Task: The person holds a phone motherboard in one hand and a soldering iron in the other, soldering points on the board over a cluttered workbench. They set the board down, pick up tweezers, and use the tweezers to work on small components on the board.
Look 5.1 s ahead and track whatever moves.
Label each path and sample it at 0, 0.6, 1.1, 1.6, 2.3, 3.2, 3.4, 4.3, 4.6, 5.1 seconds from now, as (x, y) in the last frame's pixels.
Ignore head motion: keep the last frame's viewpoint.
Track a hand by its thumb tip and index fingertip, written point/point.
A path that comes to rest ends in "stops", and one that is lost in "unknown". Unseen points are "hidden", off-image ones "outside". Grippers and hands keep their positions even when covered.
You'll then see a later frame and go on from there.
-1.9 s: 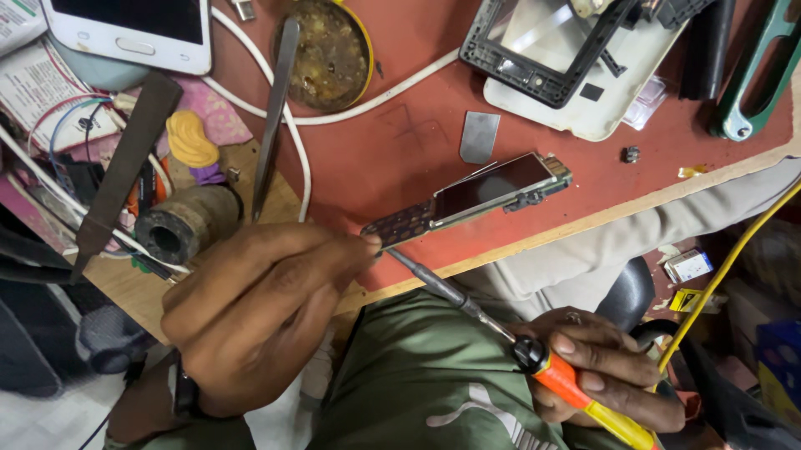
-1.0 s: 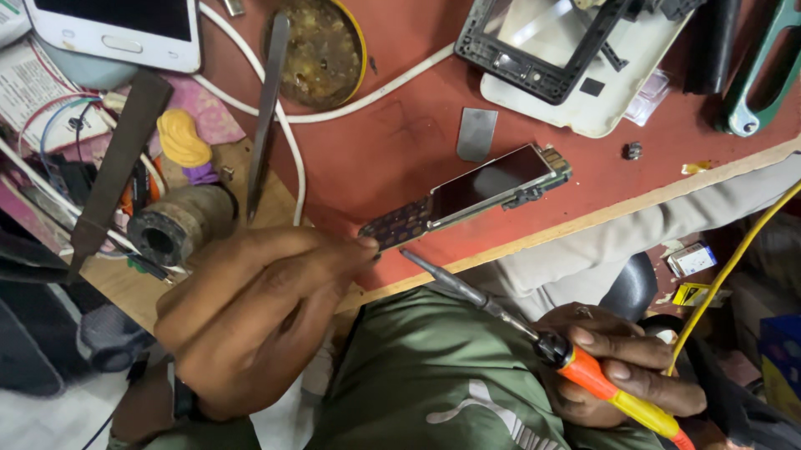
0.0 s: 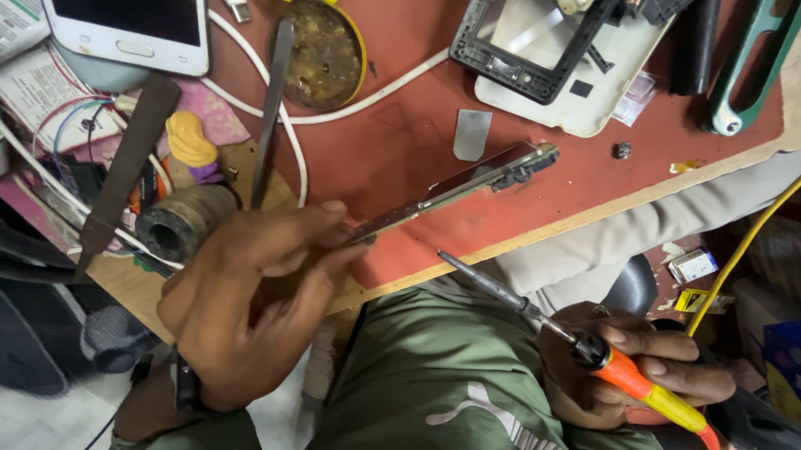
phone motherboard: (453, 195) (455, 137) (457, 156) (448, 160) (425, 225) (396, 265) (385, 251) (417, 251) stops
orange and yellow soldering iron: (598, 355) (646, 350) (640, 361) (633, 360) (771, 445) (791, 419) outside outside outside outside
small metal shield plate: (472, 135) (472, 135) (472, 135) (472, 135) (472, 135) (472, 135) (472, 135) (472, 135) (488, 168) (470, 201)
black phone housing frame: (528, 35) (528, 35) (528, 35) (528, 35) (528, 35) (528, 35) (528, 35) (528, 35) (528, 41) (496, 34)
left hand: (344, 242)/(315, 206) (359, 205)/(331, 165) (360, 213)/(334, 180) (357, 227)/(330, 180) (381, 384)/(433, 350) (431, 348)/(403, 296) (415, 328)/(379, 265) (489, 266)/(489, 218) (496, 266)/(508, 222) (485, 250)/(487, 242)
right hand: (641, 349)/(617, 343) (700, 332)/(733, 354) (669, 350)/(709, 396) (672, 356)/(687, 388) (771, 433)/outside (766, 402)/outside (791, 384)/outside outside outside outside

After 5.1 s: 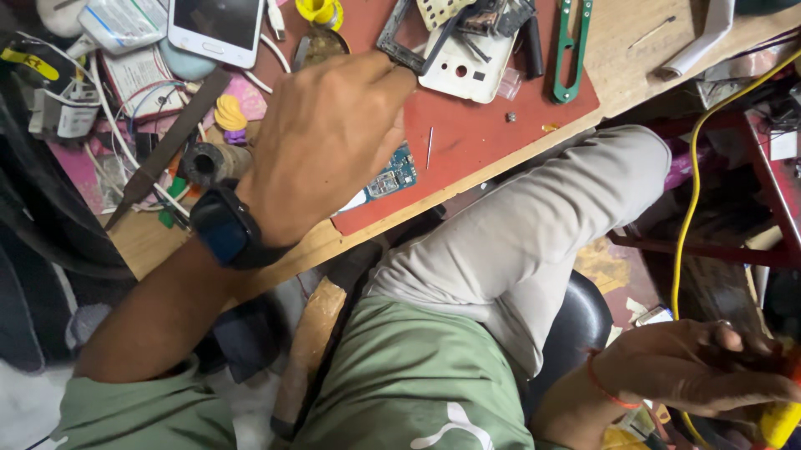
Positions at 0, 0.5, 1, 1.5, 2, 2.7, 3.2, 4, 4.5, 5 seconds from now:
phone motherboard: (379, 183) (379, 183) (379, 183) (379, 183) (379, 183) (334, 166) (341, 180) (346, 186) stops
orange and yellow soldering iron: (789, 369) (756, 377) (754, 388) (745, 334) (466, 143) (508, 203) (531, 334) (508, 318) (477, 303) (480, 306)
small metal shield plate: (406, 129) (397, 153) (388, 177) (387, 178) hidden hidden hidden hidden hidden hidden
left hand: (395, 109)/(393, 97) (355, 184)/(360, 155) (368, 201)/(373, 185) (361, 188)/(361, 171) (214, 133)/(223, 94) (297, 170)/(274, 110) (328, 175)/(303, 119) (334, 173)/(314, 123) (337, 177)/(317, 127) (336, 178)/(318, 128)
right hand: (773, 388)/(787, 350) (742, 350)/(779, 347) (748, 371)/(767, 351) (697, 328)/(758, 370) (499, 169)/(525, 142) (515, 219)/(548, 187) (577, 338)/(553, 313) (541, 318)/(504, 312) (501, 306)/(457, 306) (502, 306)/(459, 306)

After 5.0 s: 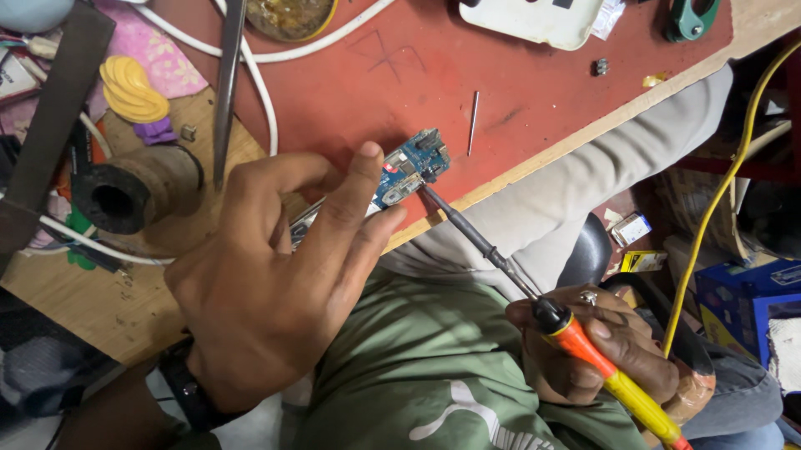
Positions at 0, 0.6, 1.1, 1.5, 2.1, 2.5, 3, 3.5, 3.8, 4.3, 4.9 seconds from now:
phone motherboard: (378, 193) (361, 193) (373, 204) (362, 207) (380, 222) (378, 225) (380, 230) (378, 232) (373, 230) (366, 223) (374, 221)
orange and yellow soldering iron: (559, 324) (598, 332) (660, 292) (637, 204) (589, 299) (586, 291) (578, 305) (565, 291) (654, 298) (660, 200) (604, 290)
left hand: (396, 216)/(369, 149) (389, 210)/(348, 162) (373, 196)/(342, 194) (385, 199)/(357, 196) (398, 213)/(360, 216) (406, 217)/(362, 218) (410, 222)/(372, 222) (410, 226)/(366, 224) (399, 219)/(359, 218) (396, 192)/(362, 190) (400, 201)/(362, 201)
right hand: (597, 333)/(526, 318) (641, 343)/(576, 296) (691, 288)/(633, 263) (668, 231)/(646, 229) (617, 330)/(640, 287) (616, 326)/(631, 276) (610, 301)/(537, 306) (625, 297)/(561, 293) (724, 318)/(702, 281) (696, 212)/(658, 221) (641, 282)/(564, 292)

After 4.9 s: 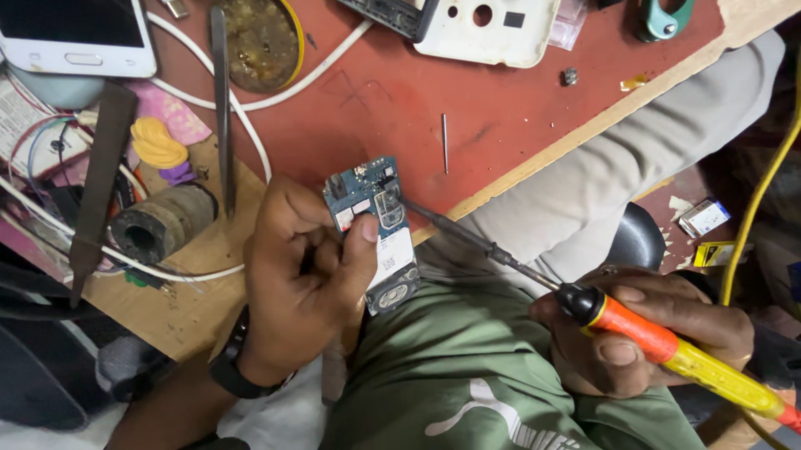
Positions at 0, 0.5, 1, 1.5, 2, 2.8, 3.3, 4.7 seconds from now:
orange and yellow soldering iron: (591, 307) (578, 304) (575, 308) (677, 285) (683, 209) (576, 293) (584, 297) (627, 309)
right hand: (633, 299)/(547, 310) (618, 297)/(540, 308) (618, 307)/(543, 317) (739, 248)/(654, 252) (729, 228)/(686, 230) (620, 292)/(567, 304) (594, 281)/(561, 283) (668, 268)/(654, 266)

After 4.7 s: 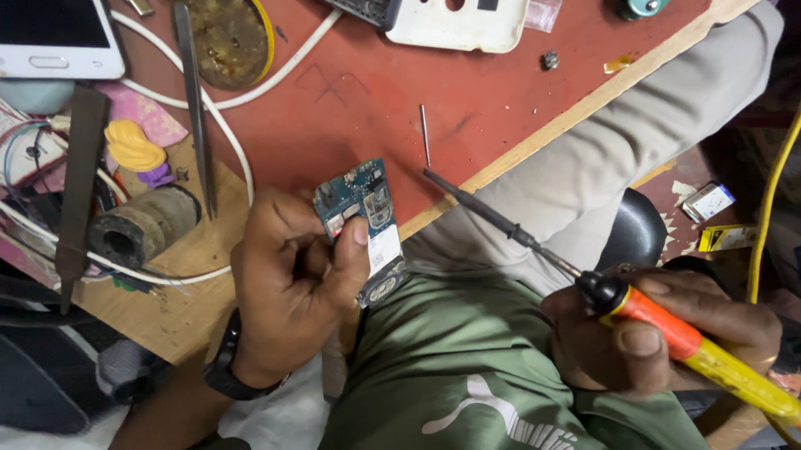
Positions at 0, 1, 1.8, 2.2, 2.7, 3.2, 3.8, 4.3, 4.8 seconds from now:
phone motherboard: (365, 234) (346, 191) (359, 170) stops
orange and yellow soldering iron: (615, 299) outside (776, 278) (785, 281) (792, 283) (787, 288) outside outside outside
left hand: (360, 230)/(323, 234) (295, 276)/(283, 224) (315, 266)/(324, 256) (339, 265)/(342, 251) (351, 274)/(346, 257) (337, 282)/(336, 259) (354, 257)/(345, 245) (362, 263)/(354, 234) (364, 296)/(359, 242)
right hand: (654, 255)/(643, 254) outside (793, 354)/outside outside outside outside outside outside outside

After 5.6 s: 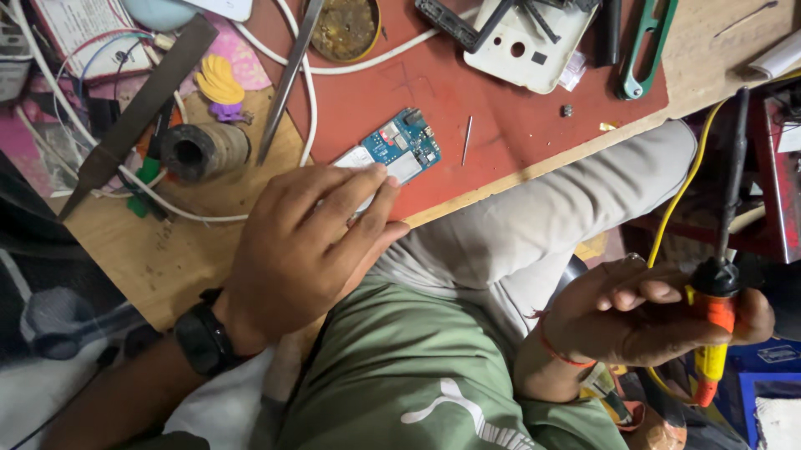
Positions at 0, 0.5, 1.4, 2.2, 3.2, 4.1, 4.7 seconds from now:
phone motherboard: (379, 155) (378, 161) (383, 179) (382, 176) (372, 154) (377, 145) (377, 146)
orange and yellow soldering iron: (717, 288) (715, 296) (670, 261) (656, 282) (562, 115) (503, 7) (495, 2)
left hand: (401, 230)/(390, 186) (396, 207)/(399, 158) (440, 166)/(431, 113) (435, 168)/(423, 105) (407, 134)/(384, 84) (395, 113)/(373, 59) (396, 114)/(375, 56)
right hand: (726, 341)/(739, 307) (718, 335)/(730, 308) (650, 271)/(695, 281) (638, 271)/(690, 302) (603, 149)/(623, 107) (527, 10)/(555, 7) (515, 10)/(545, 8)

